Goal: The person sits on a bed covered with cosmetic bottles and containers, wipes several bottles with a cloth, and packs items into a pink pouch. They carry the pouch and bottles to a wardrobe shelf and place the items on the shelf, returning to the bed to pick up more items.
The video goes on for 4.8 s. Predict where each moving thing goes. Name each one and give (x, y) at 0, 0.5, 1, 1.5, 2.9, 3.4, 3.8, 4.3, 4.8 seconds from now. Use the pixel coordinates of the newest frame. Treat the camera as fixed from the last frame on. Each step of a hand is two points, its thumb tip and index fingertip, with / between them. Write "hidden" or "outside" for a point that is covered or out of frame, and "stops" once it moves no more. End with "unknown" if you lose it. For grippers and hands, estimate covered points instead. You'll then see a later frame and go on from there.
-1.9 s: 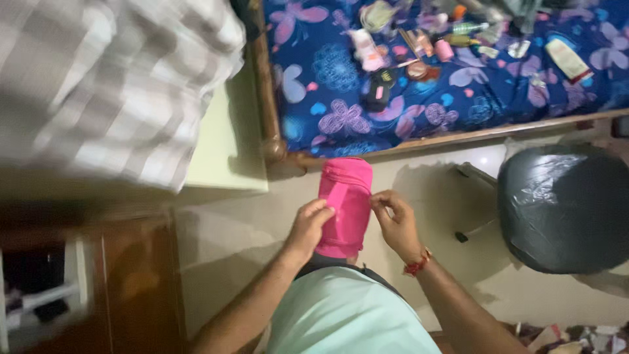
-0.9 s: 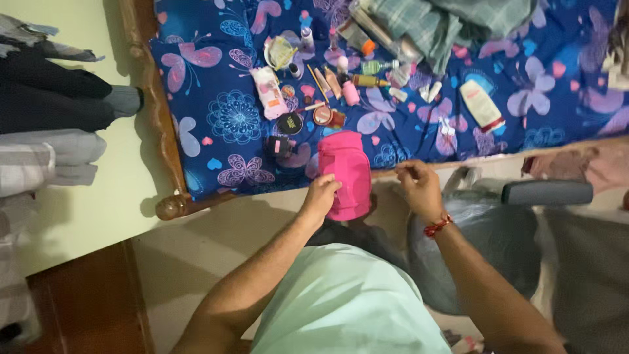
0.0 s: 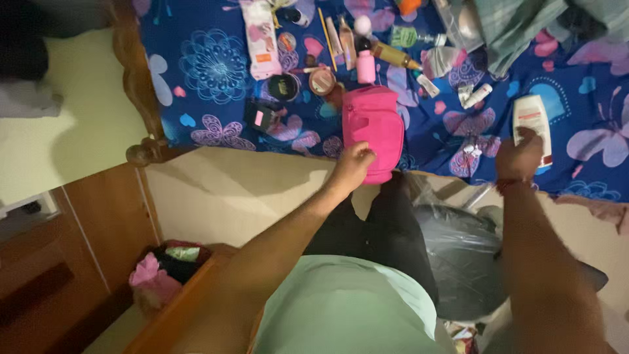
pink zippered pouch: (372, 134) (395, 128) (393, 126) (400, 105) (394, 125) (398, 123) (396, 119) (391, 123) (390, 125)
white lotion bottle with red cap: (532, 128) (527, 128) (517, 124) (381, 134) (364, 79) (377, 69) (369, 72) (361, 74) (353, 99)
left hand: (381, 149)/(377, 154) (381, 150)/(384, 151) (384, 143)/(374, 122) (374, 127)/(377, 127) (366, 96)/(366, 89) (372, 87)/(373, 89) (371, 91)/(368, 93) (369, 91)/(365, 87) (368, 110)/(361, 109)
right hand: (509, 122)/(519, 109) (517, 132)/(551, 109) (516, 118)/(522, 107) (375, 135)/(376, 123) (375, 84)/(372, 83) (395, 85)/(381, 80) (431, 85)/(429, 82) (420, 150)/(419, 149) (414, 163)/(416, 158)

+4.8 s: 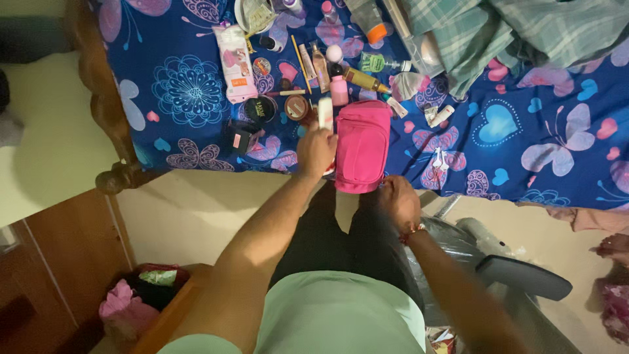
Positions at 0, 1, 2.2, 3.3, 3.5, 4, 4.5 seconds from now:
white lotion bottle with red cap: (325, 120) (332, 160) (443, 164) (356, 141) (359, 142) (364, 145) (357, 143)
left hand: (340, 133)/(333, 132) (340, 181)/(343, 171) (390, 181)/(379, 158) (347, 176)/(339, 157) (351, 175)/(342, 157) stops
right hand: (385, 181)/(387, 177) (345, 192)/(349, 192) (427, 182)/(430, 174) (351, 164)/(364, 156) (353, 168)/(369, 162) (359, 168)/(376, 164) (355, 154)/(371, 151)

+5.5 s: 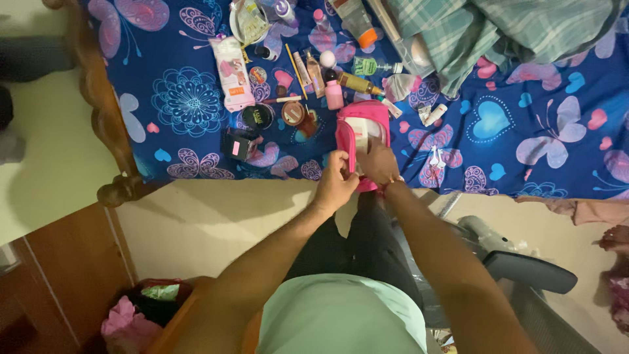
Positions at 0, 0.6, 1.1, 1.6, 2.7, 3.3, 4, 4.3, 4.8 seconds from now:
left hand: (360, 171)/(349, 152) (347, 170)/(344, 154) (338, 174)/(342, 167) (348, 182)/(347, 177) (346, 171)/(339, 169) (343, 170)/(336, 163) (378, 182)/(375, 173) (379, 180)/(377, 178) (373, 162)/(369, 161)
right hand: (355, 146)/(366, 142) (378, 193)/(379, 188) (353, 192)/(357, 182) (350, 193)/(355, 187) (352, 192)/(352, 191) (389, 178)/(390, 176) (389, 176)/(388, 173) (398, 158)/(398, 156) (370, 122)/(368, 116)

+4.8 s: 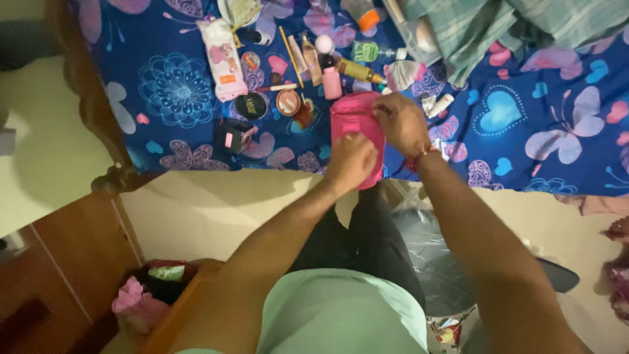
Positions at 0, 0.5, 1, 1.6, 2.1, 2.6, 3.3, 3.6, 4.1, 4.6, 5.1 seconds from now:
pink zippered pouch: (356, 133) (357, 147) (360, 142) (361, 141) (360, 134) (365, 118) (367, 129) (367, 125) (363, 120) stops
left hand: (376, 152)/(372, 150) (378, 119)/(373, 109) (334, 95)/(329, 97) (351, 178)/(348, 174) (357, 156)/(351, 157) (365, 126)/(353, 137) (375, 139)/(362, 146) (376, 135)/(370, 139) (367, 128)/(359, 133) (367, 125)/(358, 129) (364, 129)/(356, 135)
right hand: (374, 109)/(372, 102) (373, 126)/(381, 99) (380, 124)/(383, 99) (432, 139)/(451, 136) (427, 142)/(433, 142) (394, 180)/(391, 171) (372, 187)/(367, 176) (374, 181)/(369, 169) (382, 174)/(375, 165) (373, 176)/(367, 167) (369, 178)/(370, 167)

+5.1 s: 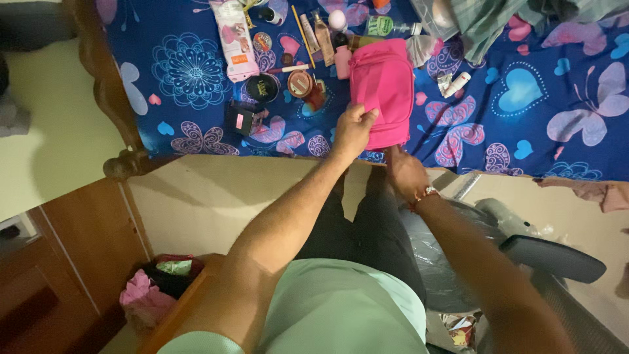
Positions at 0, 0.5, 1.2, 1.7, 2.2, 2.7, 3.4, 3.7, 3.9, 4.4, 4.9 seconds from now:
pink zippered pouch: (381, 93) (381, 97) (381, 105) (377, 107) (378, 110) (364, 109) (218, 121) (145, 185) (90, 241) (43, 308) outside
left hand: (383, 101)/(374, 109) (385, 106)/(375, 118) (385, 112)/(373, 124) (380, 117)/(371, 126) (383, 123)/(378, 124) (365, 123)/(368, 122) (208, 164)/(214, 156) (129, 230)/(126, 213) (56, 298)/(52, 279) outside outside
right hand: (386, 158)/(387, 147) (399, 147)/(404, 142) (372, 163)/(376, 156) (379, 167)/(382, 158) (382, 166)/(381, 160) (386, 172)/(400, 125) (300, 149)/(289, 108) (232, 179)/(214, 158) (175, 210)/(166, 202) (114, 271)/(100, 264) (64, 273)/(55, 274)

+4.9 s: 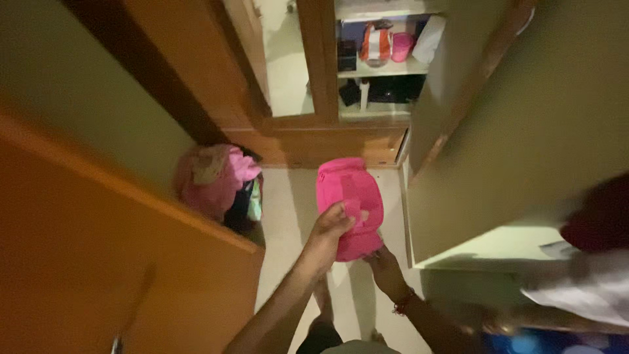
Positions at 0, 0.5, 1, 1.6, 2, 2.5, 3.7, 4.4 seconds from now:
pink zippered pouch: (350, 207) (355, 107) (369, 22) outside outside outside outside outside
left hand: (353, 217)/(360, 203) (354, 98)/(362, 87) (370, 1)/outside outside outside (361, 50)/(365, 25) (366, 55)/(369, 29) (364, 60)/(365, 41)
right hand: (366, 254)/(363, 240) (371, 151)/(367, 152) (382, 68)/(376, 72) (380, 30)/(377, 34) (376, 18)/(373, 13) (372, 1)/(372, 2) (355, 3)/outside outside

